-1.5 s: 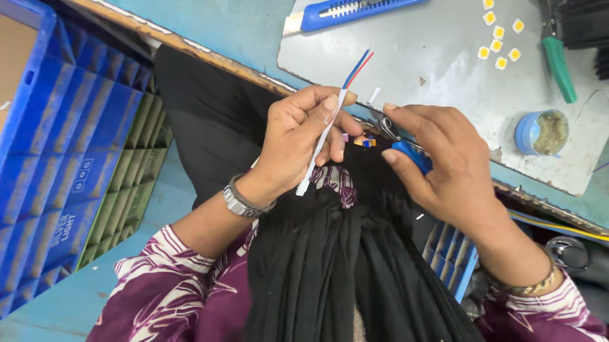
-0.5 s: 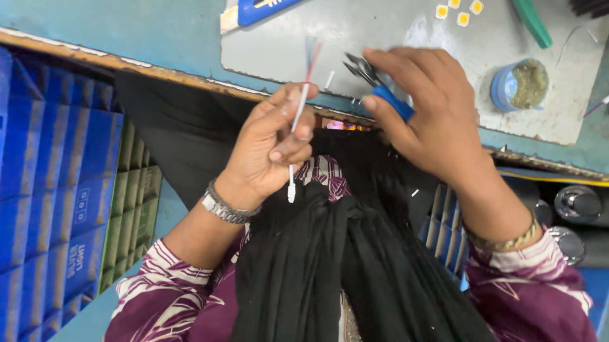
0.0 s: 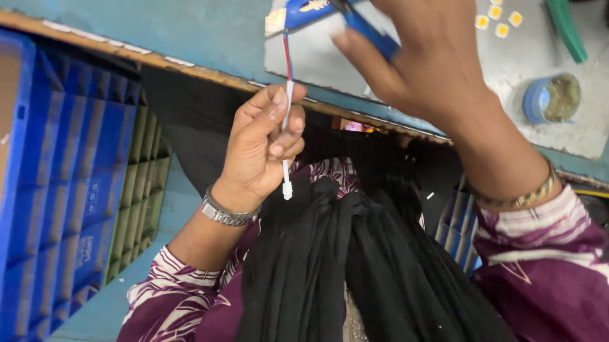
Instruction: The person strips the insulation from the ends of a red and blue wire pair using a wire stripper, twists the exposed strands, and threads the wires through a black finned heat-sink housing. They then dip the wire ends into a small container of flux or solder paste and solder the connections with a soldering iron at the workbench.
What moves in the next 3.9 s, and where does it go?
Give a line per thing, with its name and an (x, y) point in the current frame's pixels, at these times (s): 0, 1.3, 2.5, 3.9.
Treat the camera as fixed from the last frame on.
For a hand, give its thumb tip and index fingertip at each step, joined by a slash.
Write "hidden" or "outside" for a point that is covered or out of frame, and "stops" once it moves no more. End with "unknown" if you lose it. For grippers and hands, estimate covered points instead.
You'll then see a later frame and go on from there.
white cable with red and blue wires: (286, 116) (343, 105) (316, 82) (297, 74)
blue-handled wire cutters: (369, 30) (397, 95) (364, 81) (333, 66)
left hand: (281, 98)/(300, 93) (340, 104)/(351, 86) (315, 85)/(322, 62) (291, 81)/(301, 66)
right hand: (360, 61)/(359, 17) (391, 114)/(382, 77) (361, 97)/(342, 57) (343, 84)/(329, 51)

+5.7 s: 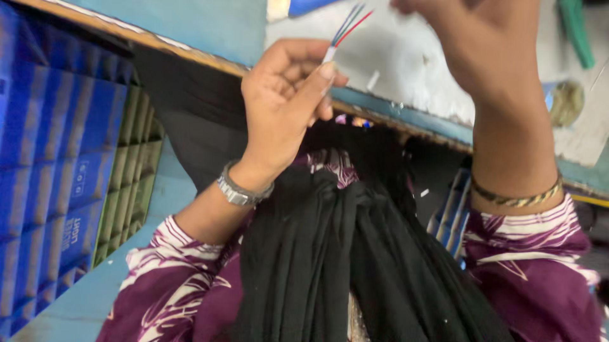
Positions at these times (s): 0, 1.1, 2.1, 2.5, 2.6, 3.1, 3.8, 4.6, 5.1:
white cable with red and blue wires: (328, 57) (404, 100) (421, 137) (405, 130) (401, 129) (422, 94) (377, 96) (316, 86) (298, 68)
left hand: (331, 68)/(332, 51) (396, 106)/(395, 108) (424, 130)/(423, 128) (424, 110)/(422, 108) (424, 106)/(421, 105) (421, 99)/(422, 94) (377, 95)/(374, 95) (317, 86)/(315, 85) (300, 69)/(299, 71)
right hand: (403, 32)/(404, 32) (431, 113)/(429, 93) (441, 95)/(435, 113) (438, 94)/(426, 95) (445, 92)/(432, 87) (441, 90)/(436, 84) (563, 28)/outside unknown

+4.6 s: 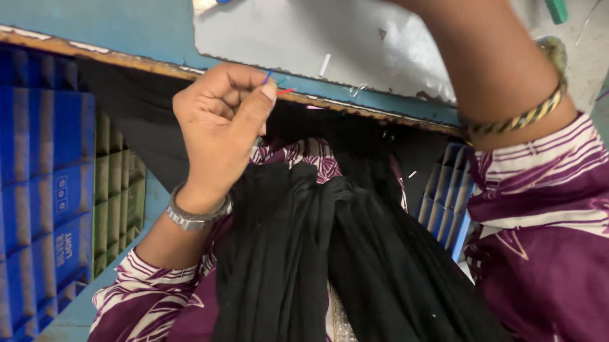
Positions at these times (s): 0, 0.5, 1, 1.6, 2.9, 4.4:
white cable with red and blue wires: (269, 87) (247, 70) (269, 111) (306, 125) stops
left hand: (270, 87)/(269, 86) (248, 71)/(249, 73) (293, 92)/(296, 90) (334, 112)/(336, 101) stops

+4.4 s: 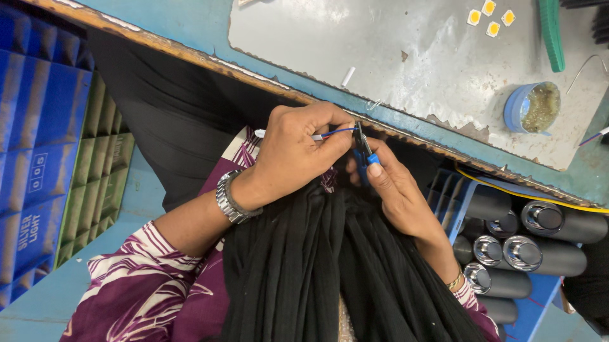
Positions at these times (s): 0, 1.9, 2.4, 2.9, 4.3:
white cable with red and blue wires: (319, 137) outside (528, 203) (503, 200) (453, 195)
right hand: (371, 165)/(352, 145) outside/(585, 194) (533, 211)/(536, 206) (501, 207)/(509, 203) (445, 189)/(454, 183)

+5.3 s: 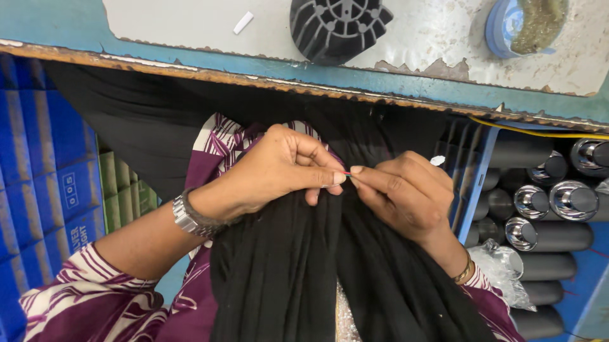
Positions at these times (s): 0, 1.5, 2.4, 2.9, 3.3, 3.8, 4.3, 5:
white cable with red and blue wires: (350, 174) (422, 103) (331, 99) (309, 117) (311, 115) (274, 109) (328, 227) (420, 202)
black finned heat-sink housing: (338, 26) (342, 55) (304, 47) (299, 63) (304, 63) (252, 40) (269, 40) (338, 19)
left hand: (339, 174)/(342, 177) (340, 89)/(346, 3) (333, 73)/(282, 34) (326, 84)/(272, 56) (326, 69)/(279, 50) (296, 29)/(219, 43) (315, 41)/(218, 16) (377, 43)/outside
right hand: (354, 173)/(361, 167) (428, 102)/(436, 104) (340, 105)/(346, 101) (318, 134)/(334, 132) (313, 134)/(339, 136) (299, 141)/(318, 137) (350, 128)/(287, 119) (353, 108)/(413, 113)

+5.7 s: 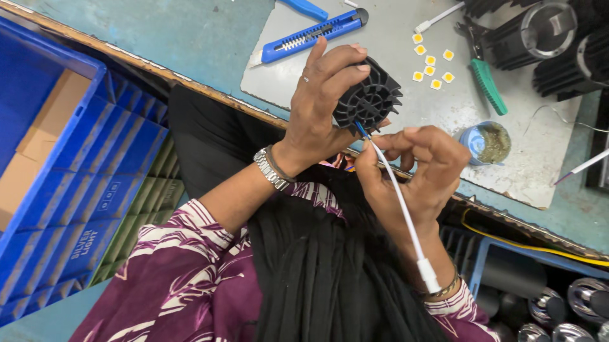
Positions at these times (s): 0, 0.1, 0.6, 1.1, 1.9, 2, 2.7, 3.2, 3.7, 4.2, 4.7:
white cable with red and blue wires: (402, 201) (404, 199) (400, 203) (400, 201) (400, 207) (399, 208) (388, 189) (422, 179) (419, 152) (419, 136) (426, 143)
black finned heat-sink housing: (366, 95) (366, 94) (367, 92) (367, 99) (371, 98) (371, 99) (373, 96) (380, 112) (365, 98) (379, 102) (390, 97)
left hand: (388, 122)/(362, 70) (388, 120)/(361, 70) (389, 118)/(362, 67) (386, 118)/(365, 73) (385, 119)/(368, 74) (386, 121)/(368, 74) (378, 112)/(372, 69) (380, 126)/(393, 90) (379, 111)/(381, 83) (395, 114)/(394, 89) (401, 115)/(399, 76)
right hand: (365, 143)/(414, 135) (365, 140)/(415, 129) (365, 138)/(414, 130) (367, 142)/(411, 118) (370, 139)/(404, 131) (369, 143)/(404, 130) (360, 148)/(367, 133) (388, 148)/(401, 154) (392, 136)/(402, 140) (393, 128)/(404, 115) (414, 144)/(423, 109)

